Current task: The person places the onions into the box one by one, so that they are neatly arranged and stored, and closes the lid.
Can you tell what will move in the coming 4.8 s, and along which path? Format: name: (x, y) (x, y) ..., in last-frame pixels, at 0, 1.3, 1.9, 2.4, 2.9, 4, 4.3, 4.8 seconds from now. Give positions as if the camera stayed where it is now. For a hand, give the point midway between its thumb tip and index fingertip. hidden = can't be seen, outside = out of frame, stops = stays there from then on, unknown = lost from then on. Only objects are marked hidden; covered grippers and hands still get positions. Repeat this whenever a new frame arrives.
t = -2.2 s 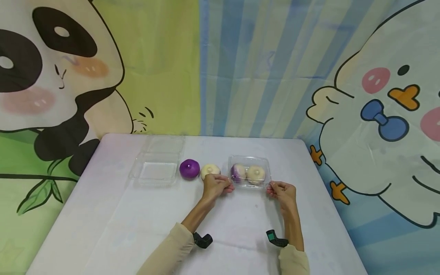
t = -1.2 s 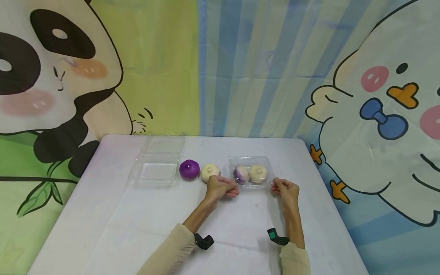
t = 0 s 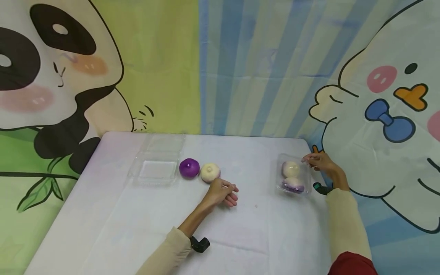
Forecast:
left hand: (235, 190) (202, 170) (147, 160) (126, 161) (129, 165) (131, 169) stops
right hand: (304, 161) (259, 150) (213, 166) (207, 172) stops

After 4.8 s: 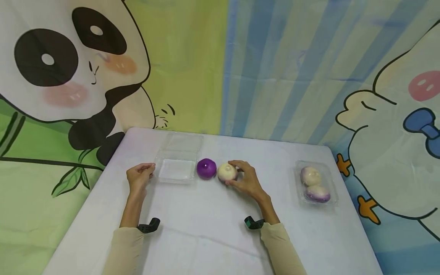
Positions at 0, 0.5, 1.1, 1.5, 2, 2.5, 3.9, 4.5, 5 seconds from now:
cream-white onion: (227, 173) (226, 171) (223, 168) (218, 167) (210, 166) (204, 165) (188, 164) (185, 164) (184, 165)
right hand: (226, 174) (224, 172) (221, 169) (216, 169) (209, 168) (201, 167) (185, 166) (181, 166) (181, 166)

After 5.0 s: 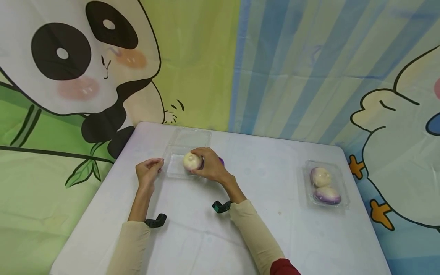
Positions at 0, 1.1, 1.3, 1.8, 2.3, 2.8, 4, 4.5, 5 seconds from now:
right hand: (189, 163) (189, 164) (188, 163) (192, 158) (198, 157) (205, 157) (211, 166) stops

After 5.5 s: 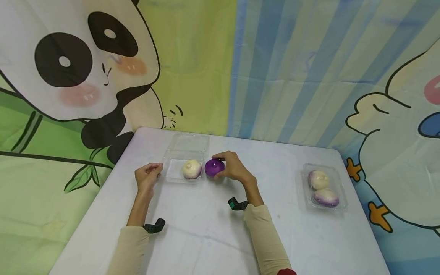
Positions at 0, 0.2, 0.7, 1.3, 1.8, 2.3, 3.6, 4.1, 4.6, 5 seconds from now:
purple onion: (214, 168) (215, 167) (212, 165) (206, 163) (196, 163) (184, 162) (170, 163) (173, 168) stops
right hand: (211, 168) (212, 168) (209, 166) (203, 163) (193, 163) (180, 163) (165, 163) (169, 168) stops

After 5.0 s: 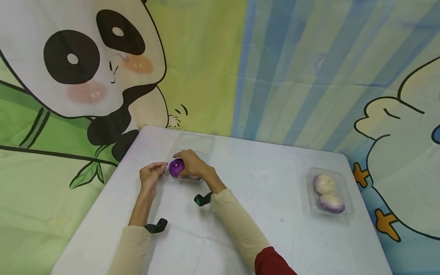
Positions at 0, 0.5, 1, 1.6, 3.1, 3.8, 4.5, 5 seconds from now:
right hand: (173, 167) (172, 160) (182, 148) (215, 141) (209, 143) (205, 160) (203, 162) (212, 162)

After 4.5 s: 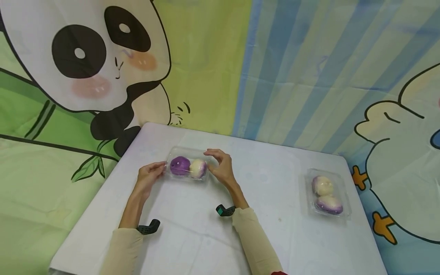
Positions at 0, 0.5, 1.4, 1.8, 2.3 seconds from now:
right hand: (205, 160) (214, 161) (204, 180) stops

